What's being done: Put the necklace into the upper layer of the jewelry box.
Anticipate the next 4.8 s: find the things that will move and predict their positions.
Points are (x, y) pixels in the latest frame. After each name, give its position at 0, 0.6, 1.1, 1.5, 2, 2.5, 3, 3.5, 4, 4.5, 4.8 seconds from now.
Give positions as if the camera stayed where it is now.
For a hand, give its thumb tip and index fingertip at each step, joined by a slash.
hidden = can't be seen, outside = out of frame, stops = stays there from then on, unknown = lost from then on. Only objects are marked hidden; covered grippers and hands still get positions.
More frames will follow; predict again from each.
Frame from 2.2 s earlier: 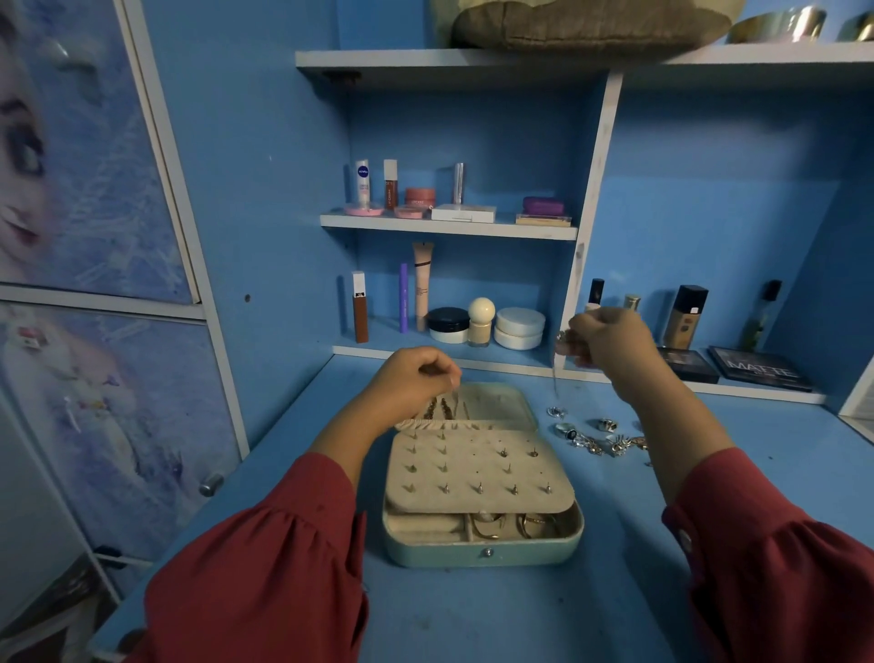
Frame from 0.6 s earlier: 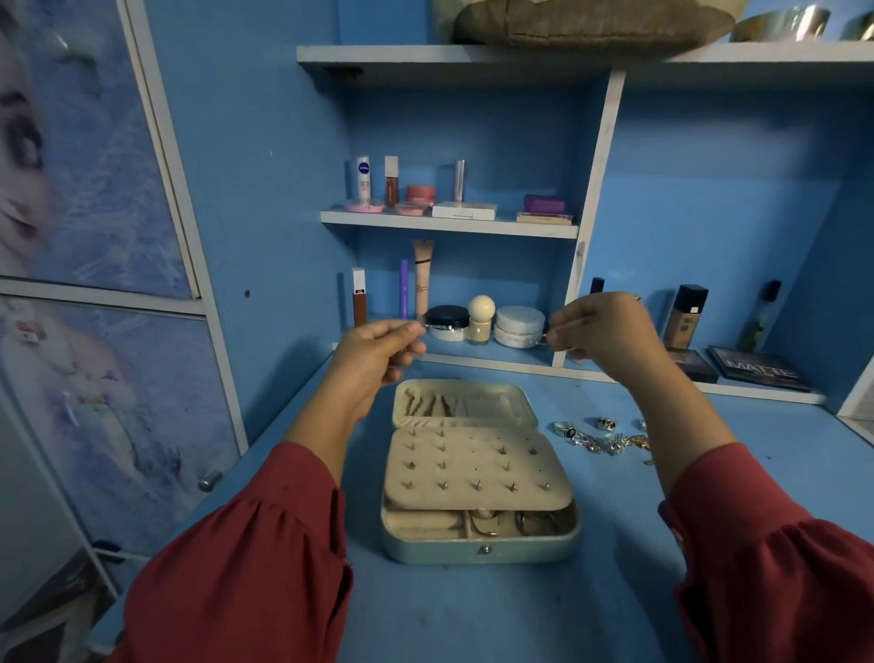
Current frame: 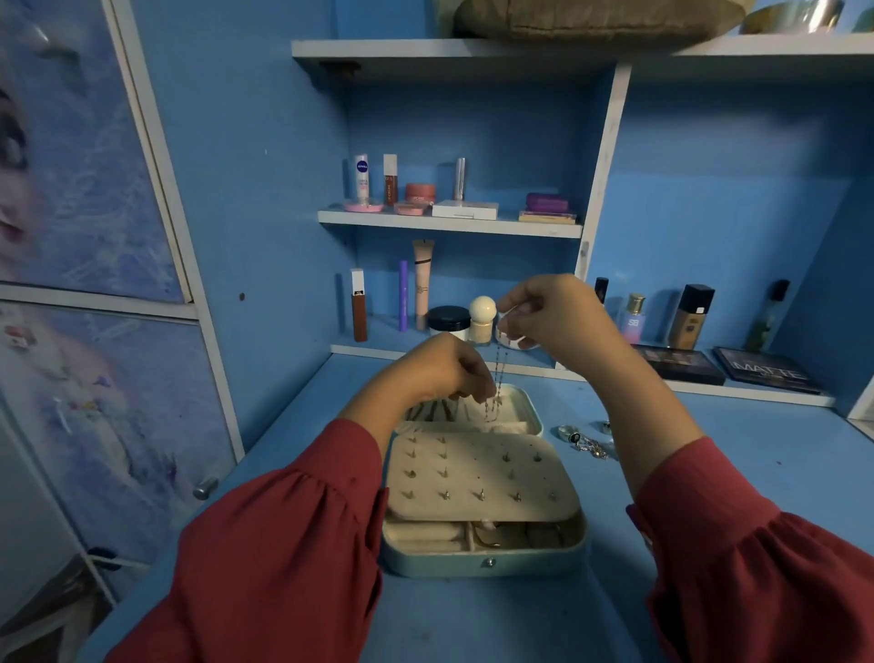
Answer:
thin silver pendant necklace: (498, 372) (491, 386) (494, 382) (495, 383) (496, 380) (497, 376) (488, 398) (480, 399) (482, 399) (487, 400) (493, 413)
left hand: (490, 393)/(494, 391) (479, 412)/(491, 410) (473, 413)/(503, 413) (489, 413)/(494, 407) (487, 412)/(496, 407) (489, 415)/(498, 409) (480, 382)/(484, 378) (460, 374)/(472, 370) (461, 377)/(473, 372) (468, 383)/(482, 380) (487, 417)/(501, 405)
right hand: (508, 322)/(501, 311) (490, 347)/(480, 337) (493, 347)/(485, 337) (493, 347)/(485, 337) (495, 347)/(487, 337) (496, 347)/(487, 336) (489, 368)/(485, 355) (483, 381)/(478, 369) (496, 382)/(480, 376) (513, 380)/(500, 376) (495, 420)/(494, 416)

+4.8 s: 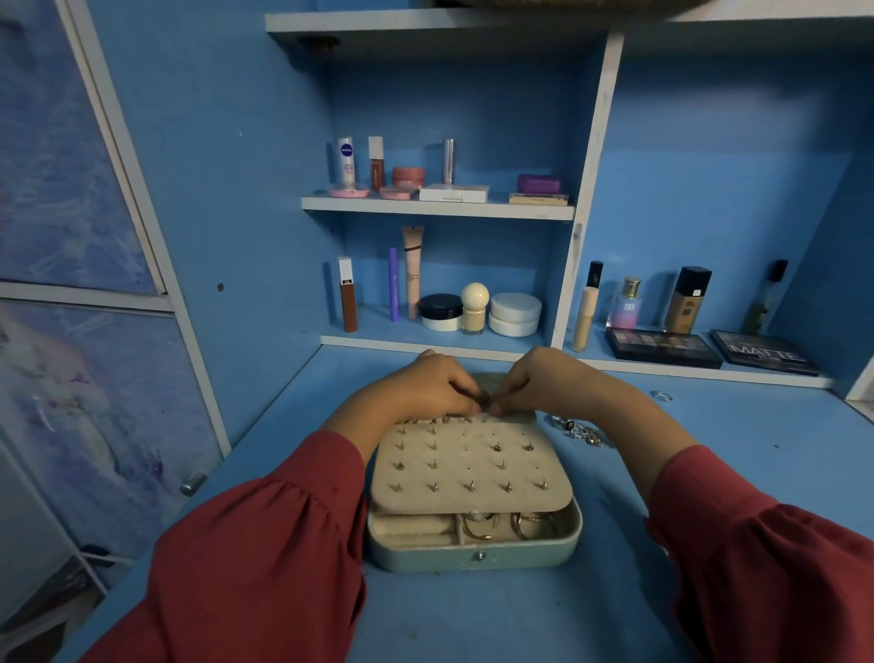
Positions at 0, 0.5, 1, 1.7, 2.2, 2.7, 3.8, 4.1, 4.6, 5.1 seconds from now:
left hand: (479, 406)/(493, 394) (472, 400)/(487, 390) (466, 401)/(487, 406) (478, 398)/(467, 408) (474, 368)/(474, 394) (485, 353)/(474, 403) (471, 343)/(465, 384) (508, 341)/(508, 354) (559, 420)/(567, 421) (558, 414)/(568, 417)
right hand: (487, 409)/(486, 405) (497, 394)/(497, 401) (484, 415)/(488, 416) (476, 402)/(481, 408) (484, 385)/(505, 410) (494, 373)/(483, 397) (485, 377)/(479, 397) (556, 371)/(547, 375) (581, 430)/(579, 432) (573, 412)/(577, 414)

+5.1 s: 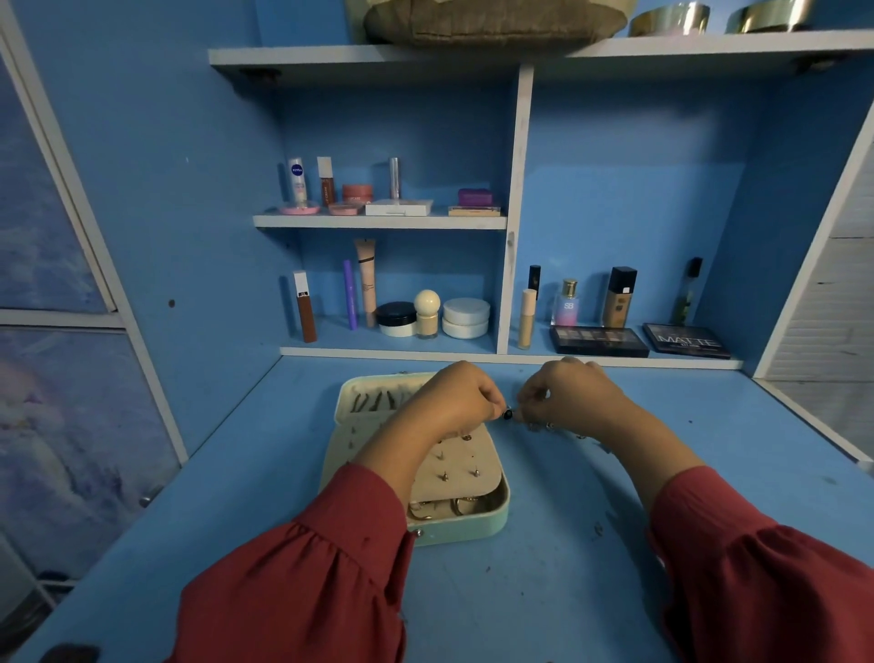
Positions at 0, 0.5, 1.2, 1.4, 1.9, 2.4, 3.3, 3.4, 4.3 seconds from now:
fine silver chain necklace: (523, 420) (517, 414) (506, 392) (503, 387) (485, 363) (470, 349) (460, 376) (480, 366) (457, 358)
left hand: (497, 404)/(507, 407) (496, 398)/(505, 401) (496, 389)/(502, 395) (487, 386)/(497, 390) (454, 331)/(464, 333) (424, 319)/(431, 321) (403, 334)/(404, 336) (415, 346)/(417, 347) (453, 386)/(454, 387)
right hand: (514, 403)/(518, 405) (528, 391)/(523, 399) (511, 381)/(510, 367) (502, 374)/(506, 358) (497, 372)/(492, 378) (498, 364)/(493, 371) (508, 321)/(503, 330) (495, 305)/(489, 316) (458, 325)/(453, 330)

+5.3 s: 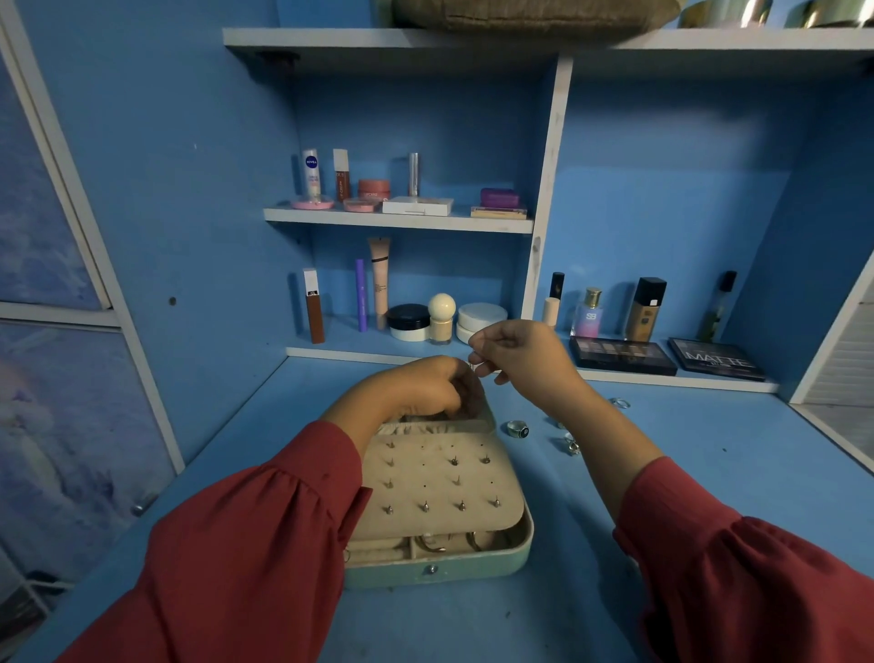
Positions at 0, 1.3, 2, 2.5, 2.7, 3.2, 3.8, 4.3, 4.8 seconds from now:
fine silver chain necklace: (478, 373) (465, 383) (462, 389) (461, 389) (460, 389) (462, 390) (464, 391) (464, 393) (458, 395)
left hand: (452, 410)/(480, 404) (464, 370)/(466, 368) (453, 378)/(455, 376) (456, 377)/(462, 376) (456, 376)/(462, 376) (456, 377)/(465, 376) (456, 378)/(462, 380) (449, 376)/(450, 380) (444, 376)/(448, 382)
right hand: (479, 339)/(472, 344) (468, 356)/(479, 349) (470, 376)/(470, 384) (466, 384)/(461, 383) (468, 376)/(465, 381) (464, 382)/(460, 387) (473, 372)/(474, 377) (476, 382)/(474, 381) (476, 384)/(460, 383)

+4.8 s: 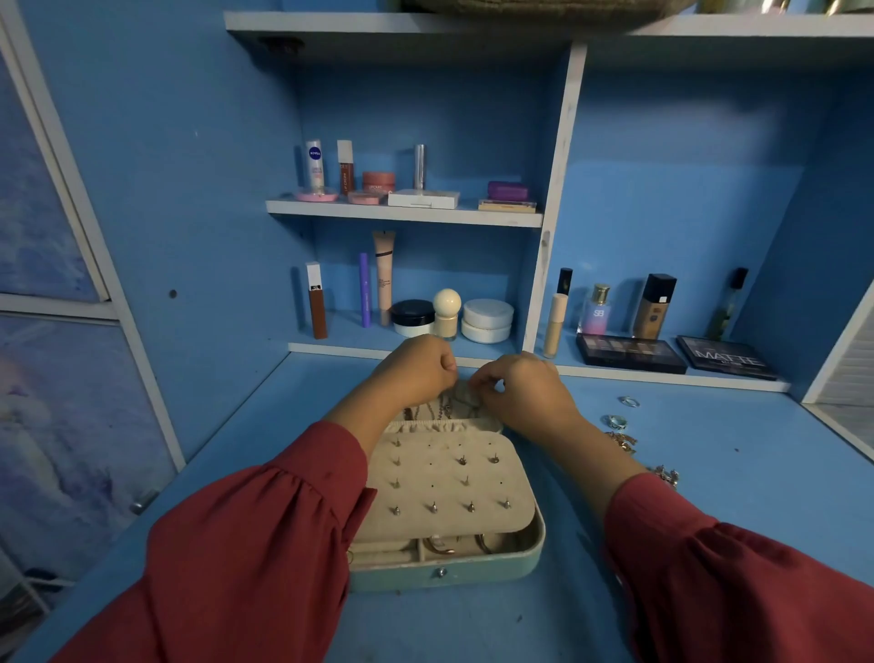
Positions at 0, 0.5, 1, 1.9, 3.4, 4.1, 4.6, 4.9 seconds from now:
fine silver chain necklace: (464, 392) (465, 392) (465, 393) (475, 398) (472, 409) (462, 406) (480, 414) (480, 414)
left hand: (450, 372)/(454, 379) (449, 374)/(452, 379) (448, 374)/(451, 379) (467, 410)/(469, 396) (461, 396)/(461, 405) (445, 375)/(452, 382) (445, 399)/(446, 394) (442, 378)/(449, 407)
right hand: (483, 381)/(467, 380) (476, 384)/(468, 386) (480, 385)/(466, 386) (482, 387)/(469, 408) (475, 393)/(468, 399) (453, 406)/(475, 423) (467, 395)/(459, 396) (487, 389)/(474, 384)

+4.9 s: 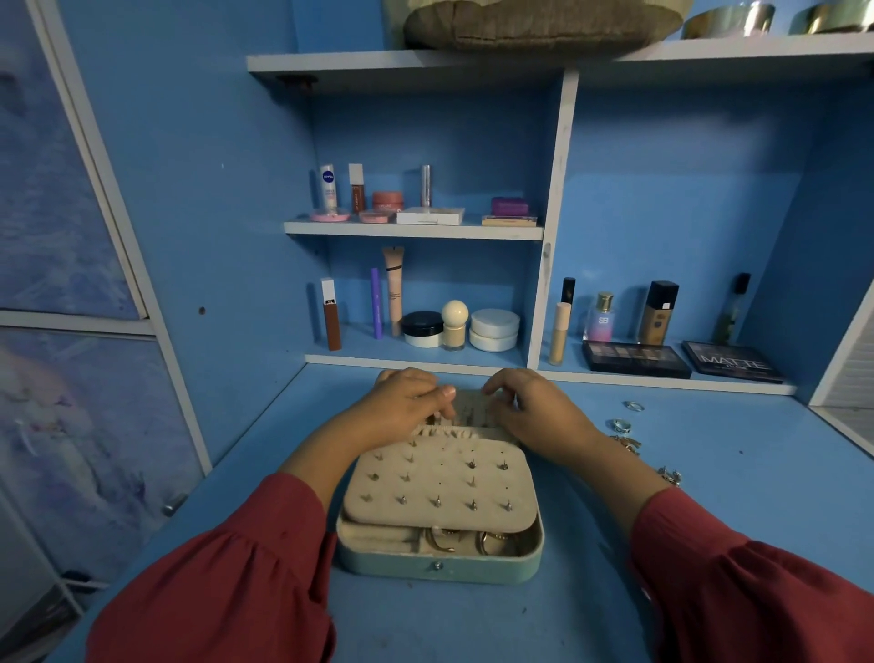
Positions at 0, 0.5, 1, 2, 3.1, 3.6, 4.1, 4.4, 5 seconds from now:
gold pendant necklace: (627, 444) (627, 444) (627, 445) (627, 447) (504, 362) (486, 391) (471, 361) (461, 360) (475, 382)
left hand: (450, 385)/(457, 413) (440, 374)/(444, 384) (450, 380)/(459, 416) (456, 363)/(467, 384) (477, 366)/(485, 357) (468, 364)/(471, 366) (427, 336)/(431, 335) (399, 334)/(407, 332) (424, 370)/(429, 373)
right hand: (493, 395)/(481, 390) (511, 389)/(494, 383) (528, 384)/(513, 389) (619, 424)/(604, 433) (500, 320)/(500, 305) (478, 373)/(479, 346) (489, 380)/(487, 388) (525, 373)/(520, 381) (532, 336)/(526, 341)

